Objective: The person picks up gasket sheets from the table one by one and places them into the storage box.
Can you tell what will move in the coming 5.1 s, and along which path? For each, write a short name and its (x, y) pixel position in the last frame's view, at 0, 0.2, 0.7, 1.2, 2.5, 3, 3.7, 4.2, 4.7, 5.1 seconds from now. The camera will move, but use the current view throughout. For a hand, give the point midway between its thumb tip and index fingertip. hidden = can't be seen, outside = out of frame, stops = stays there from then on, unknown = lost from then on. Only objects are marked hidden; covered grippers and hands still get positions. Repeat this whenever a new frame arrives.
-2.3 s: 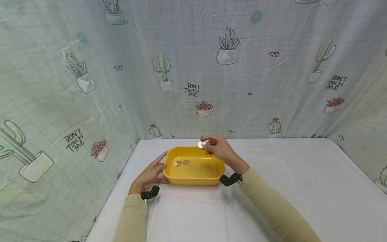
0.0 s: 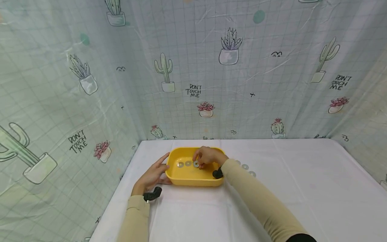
right hand: (194, 163) (194, 164) (193, 157) (220, 141) (249, 172) (250, 175) (250, 175) (249, 174) (249, 174) (250, 171)

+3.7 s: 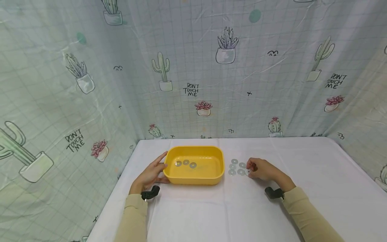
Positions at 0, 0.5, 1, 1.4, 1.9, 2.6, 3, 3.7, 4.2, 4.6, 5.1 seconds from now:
silver metal washer: (249, 172) (248, 172) (248, 172) (249, 170) (249, 166) (250, 159) (249, 155) (241, 153) (235, 155) (230, 152) (216, 149)
right hand: (247, 174) (246, 173) (246, 172) (247, 170) (248, 166) (248, 159) (247, 155) (241, 154) (235, 155) (230, 152) (215, 149)

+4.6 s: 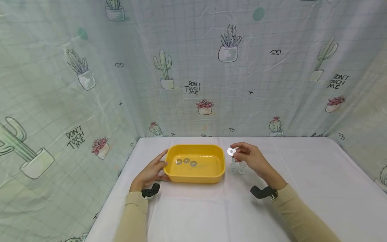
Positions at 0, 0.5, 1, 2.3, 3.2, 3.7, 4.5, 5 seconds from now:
silver metal washer: (232, 151) (217, 148) (207, 149) (193, 150) (199, 155) (200, 160) stops
right hand: (231, 151) (216, 148) (206, 149) (191, 149) (198, 155) (199, 161) (199, 160) (197, 146)

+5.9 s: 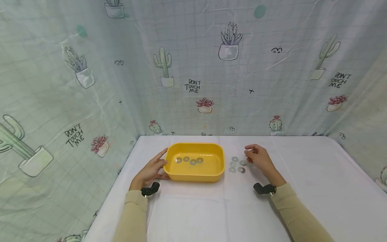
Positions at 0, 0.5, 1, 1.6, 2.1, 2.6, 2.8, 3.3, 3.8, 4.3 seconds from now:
silver metal washer: (243, 163) (243, 163) (243, 163) (243, 163) (244, 164) (243, 164) (243, 163) (242, 160) (242, 157) (240, 152)
right hand: (244, 150) (242, 162) (241, 164) (241, 164) (243, 165) (241, 164) (240, 164) (241, 160) (241, 157) (239, 152)

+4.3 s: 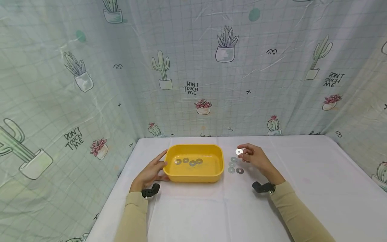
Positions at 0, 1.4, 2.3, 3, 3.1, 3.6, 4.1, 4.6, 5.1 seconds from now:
silver metal washer: (239, 152) (223, 155) (212, 162) (207, 149) (206, 149) (204, 149) (203, 158) (205, 162) (205, 161)
right hand: (238, 152) (222, 156) (209, 163) (205, 151) (204, 149) (202, 150) (202, 157) (203, 159) (206, 158)

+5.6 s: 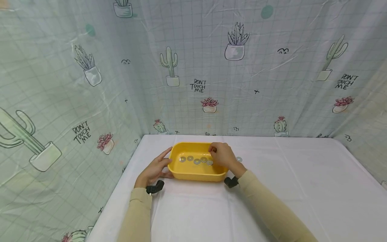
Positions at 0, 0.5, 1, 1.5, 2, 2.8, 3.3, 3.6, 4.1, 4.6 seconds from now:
right hand: (209, 153) (222, 144) (239, 153) (243, 165) (241, 170) (242, 172) (242, 172) (242, 172) (241, 171) (243, 165)

